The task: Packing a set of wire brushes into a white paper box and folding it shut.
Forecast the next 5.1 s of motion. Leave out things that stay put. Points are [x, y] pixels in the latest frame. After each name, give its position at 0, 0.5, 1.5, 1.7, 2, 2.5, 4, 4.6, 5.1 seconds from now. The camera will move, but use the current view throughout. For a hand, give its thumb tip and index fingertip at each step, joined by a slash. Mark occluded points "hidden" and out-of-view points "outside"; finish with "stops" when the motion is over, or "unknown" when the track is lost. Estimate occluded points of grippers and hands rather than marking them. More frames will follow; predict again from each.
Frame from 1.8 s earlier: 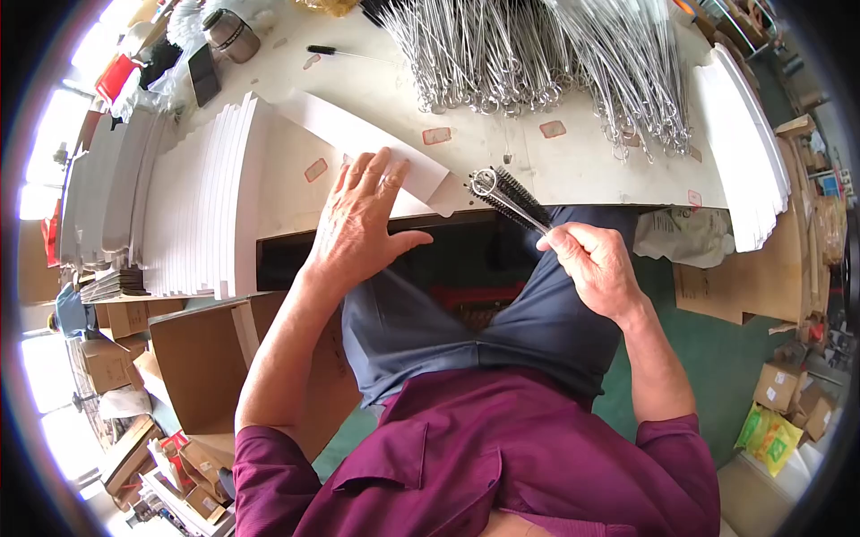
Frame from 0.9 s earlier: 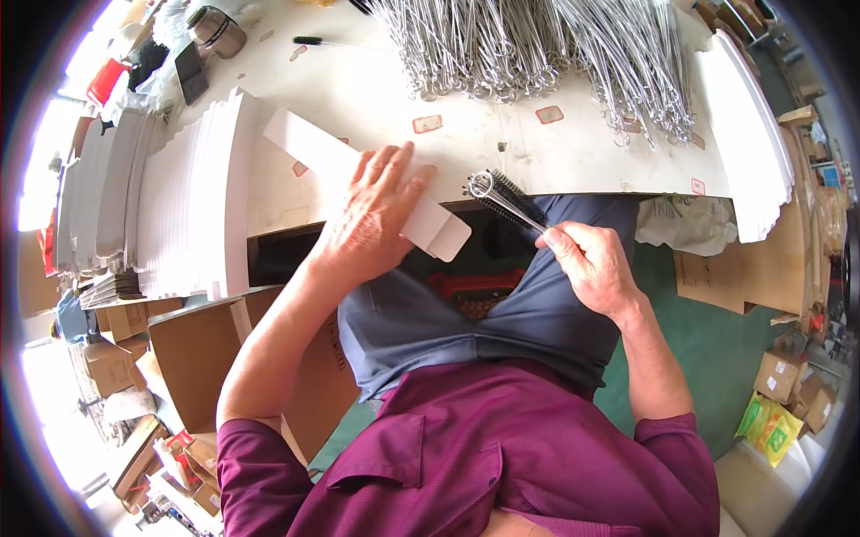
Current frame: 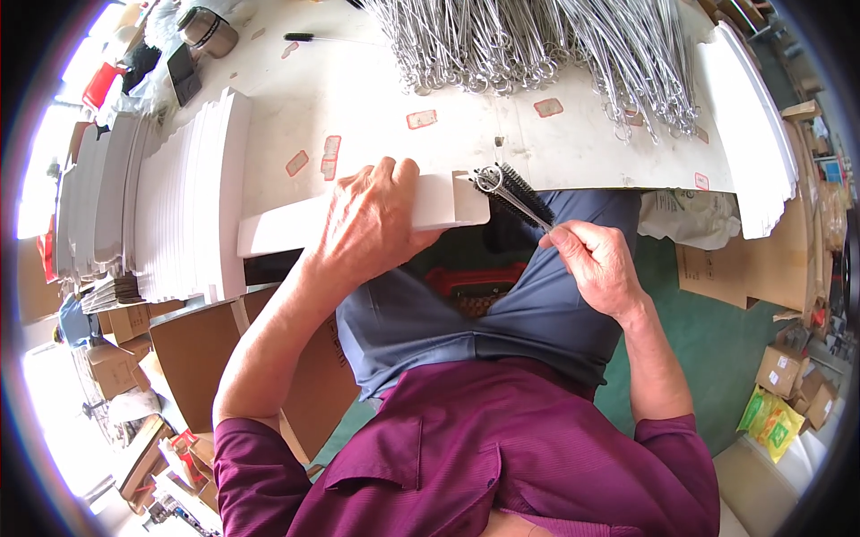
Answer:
long white paper box: [352, 215] [350, 218] [350, 225] [369, 247] [377, 273] [393, 289] [400, 283] [413, 291] [411, 292]
bundle of wire brushes: [546, 224] [540, 234] [527, 251] [507, 249] [518, 251] [527, 247] [490, 232] [506, 243] [494, 240]
left hand: [441, 222]/[405, 188] [438, 217]/[404, 188] [432, 222]/[420, 209] [455, 242]/[438, 230] [457, 267]/[430, 247] [468, 280]/[441, 254] [460, 266]/[433, 245] [485, 291]/[466, 246] [479, 283]/[455, 241]
right hand: [553, 229]/[548, 245] [547, 234]/[545, 248] [534, 257]/[541, 276] [510, 256]/[518, 261] [495, 256]/[506, 244] [501, 238]/[507, 230] [511, 222]/[516, 215] [481, 251]/[487, 235] [506, 238]/[503, 231]

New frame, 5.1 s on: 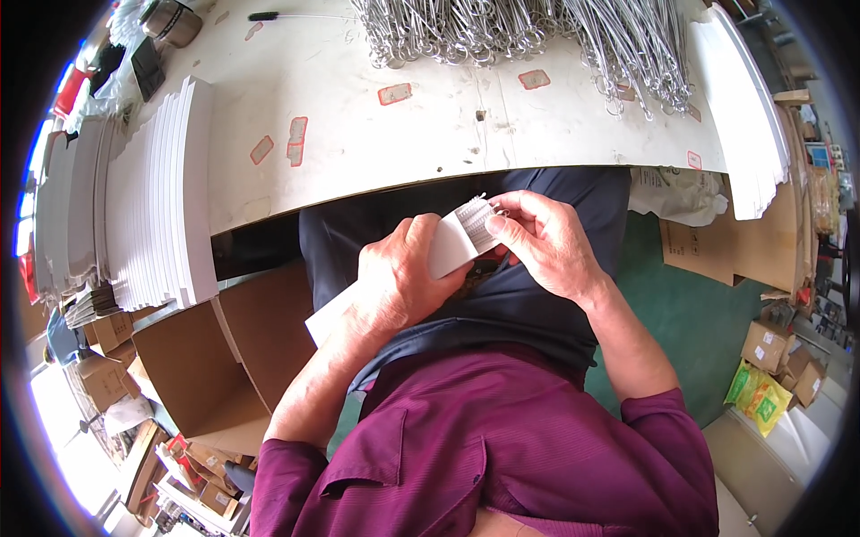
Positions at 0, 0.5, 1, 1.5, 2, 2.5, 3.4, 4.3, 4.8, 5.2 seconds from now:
bundle of wire brushes: [477, 222] [477, 221] [474, 222] [470, 225] [466, 226] [464, 221] [459, 226] hidden hidden hidden
left hand: [462, 266]/[435, 223] [458, 264]/[434, 221] [444, 263]/[430, 221] [443, 265]/[425, 221] [443, 264]/[421, 222] [437, 260]/[418, 219] [450, 265]/[424, 223] [463, 265]/[428, 224] [463, 268]/[435, 213] [464, 267]/[437, 211]
right hand: [489, 220]/[486, 211] [495, 221]/[494, 210] [496, 219]/[483, 215] [494, 213]/[488, 212] [485, 228]/[487, 219] [496, 216]/[492, 217] [467, 250]/[463, 213] [467, 241]/[461, 215] [469, 241]/[464, 216] [468, 237]/[460, 229]

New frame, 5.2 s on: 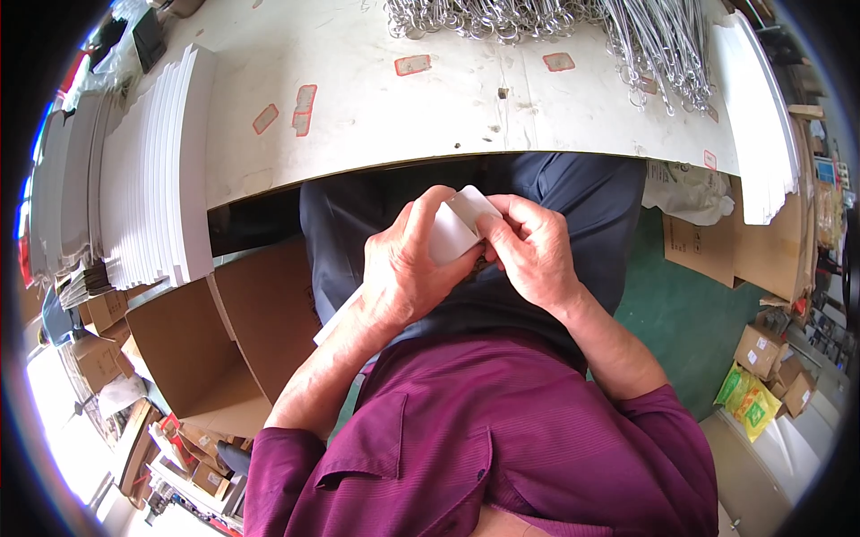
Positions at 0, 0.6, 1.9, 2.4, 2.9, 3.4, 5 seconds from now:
long white paper box: [404, 264] [406, 267] [407, 270] [407, 268] [407, 268] [411, 264] [324, 232]
left hand: [473, 250]/[449, 190] [469, 252]/[459, 204] [465, 258]/[443, 210] unknown
right hand: [480, 218]/[472, 210] [482, 225]/[472, 199] [471, 215]/[475, 215] [478, 209]/[482, 217] [476, 207]/[483, 222] [458, 233]/[462, 200] [514, 154]/[511, 137]

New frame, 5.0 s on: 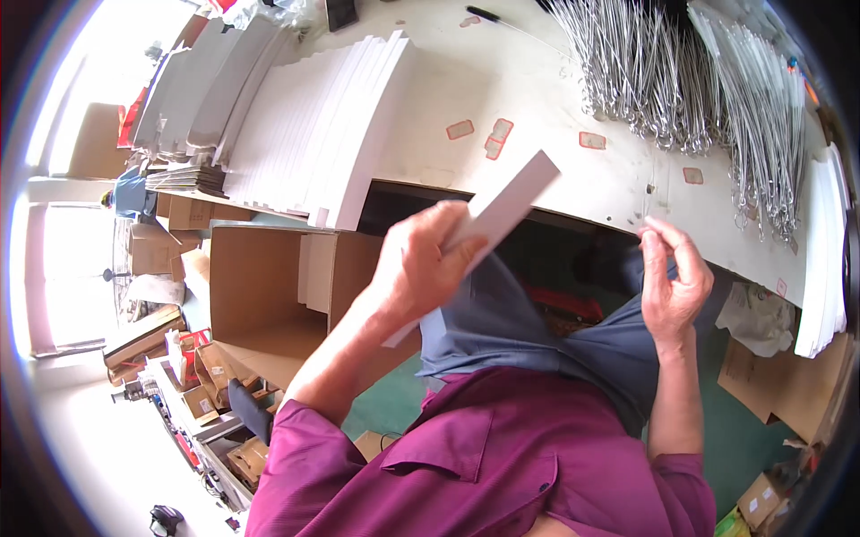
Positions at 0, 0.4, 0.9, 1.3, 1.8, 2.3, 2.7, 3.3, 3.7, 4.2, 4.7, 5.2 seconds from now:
long white paper box: [473, 242] [387, 126] [409, 137] [415, 135] [407, 132] [379, 126] [389, 129] stops
long white paper box: hidden hidden hidden hidden hidden hidden hidden hidden [820, 253] [816, 254] [651, 200] [596, 226]
left hand: [485, 249]/[475, 225] [399, 104]/[390, 92] [403, 119]/[405, 92] [408, 139]/[406, 121] [397, 184]/[417, 140] [370, 166]/[376, 128] [401, 164]/[399, 125] [487, 132]/[488, 117] [482, 131]/[483, 117] [477, 130]/[478, 115] [561, 228]/[577, 208] [597, 265]/[641, 212]
right hand: [644, 237]/[645, 223] [650, 204]/[650, 197] [649, 207]/[649, 202] [650, 209]/[650, 206] [648, 208]/[649, 202] [649, 207]/[648, 201] [646, 206]/[646, 203] [785, 291]/[802, 283] [792, 316]/[814, 309] [799, 309]/[824, 310] [680, 281]/[705, 235] [635, 282]/[650, 233]

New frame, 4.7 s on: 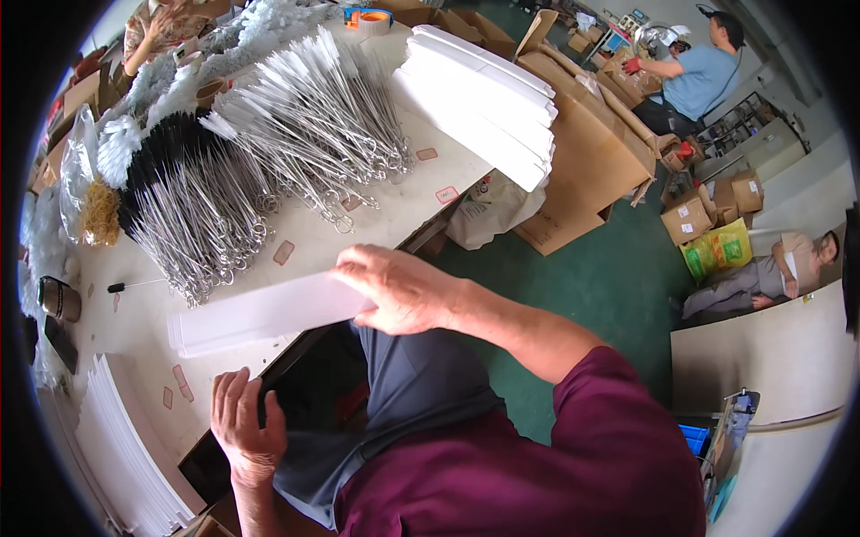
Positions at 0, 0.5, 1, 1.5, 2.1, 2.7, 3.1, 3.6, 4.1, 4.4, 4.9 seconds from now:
long white paper box: [279, 309] [267, 375] [242, 369] [233, 388] [238, 388] [244, 388] [246, 385] [252, 377] [239, 350] [246, 344] [258, 350]
left hand: [260, 396]/[248, 379] [303, 386]/[274, 332] [273, 370]/[247, 323] [270, 373]/[244, 332] [283, 370]/[255, 326] [281, 377]/[256, 340] [287, 374]/[266, 339] [285, 384]/[253, 348] [253, 378]/[220, 339] [254, 361]/[224, 333] [292, 374]/[242, 338]
right hand: [360, 317]/[334, 274] [332, 365]/[292, 336] [313, 339]/[295, 298] [296, 346]/[295, 306] [301, 329]/[304, 317] [296, 328]/[297, 335] [303, 364]/[272, 322] [299, 362]/[268, 327] [288, 332]/[259, 302] [295, 318]/[264, 292] [290, 368]/[251, 326]

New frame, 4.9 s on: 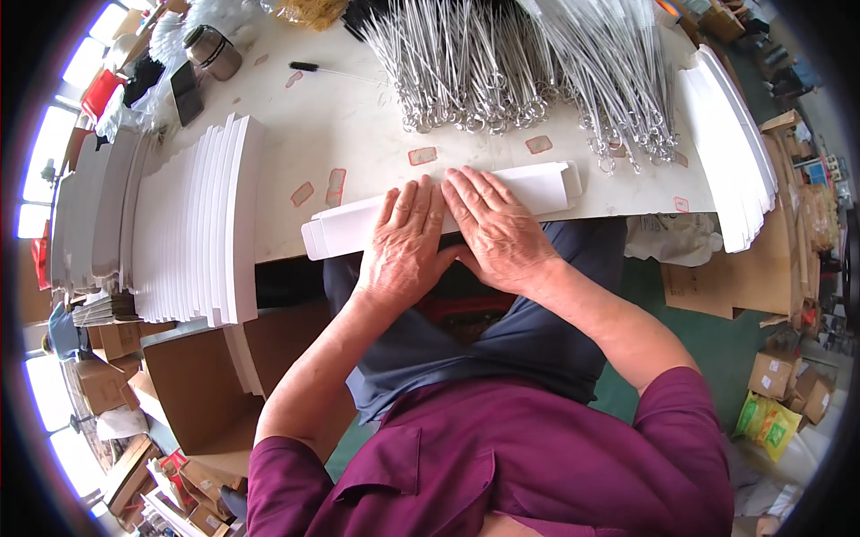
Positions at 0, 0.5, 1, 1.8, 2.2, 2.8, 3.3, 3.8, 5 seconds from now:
long white paper box: [441, 208] [446, 212] [435, 290] [426, 307] [428, 322] [429, 329] [429, 333] [431, 335] [423, 335]
left hand: [455, 251]/[435, 187] [369, 249]/[349, 205] [463, 302]/[448, 249] [468, 304]/[443, 249] [473, 304]/[456, 254] [479, 306]/[461, 269] [478, 304]/[445, 249] [485, 305]/[453, 265] [478, 317]/[457, 279]
right hand: [461, 244]/[456, 182] [524, 224]/[538, 160] [490, 265]/[477, 227] [477, 276]/[479, 269] [471, 289]/[479, 293] [470, 295]/[473, 265] [468, 283]/[464, 277] [466, 281]/[474, 280] [488, 266]/[489, 276]

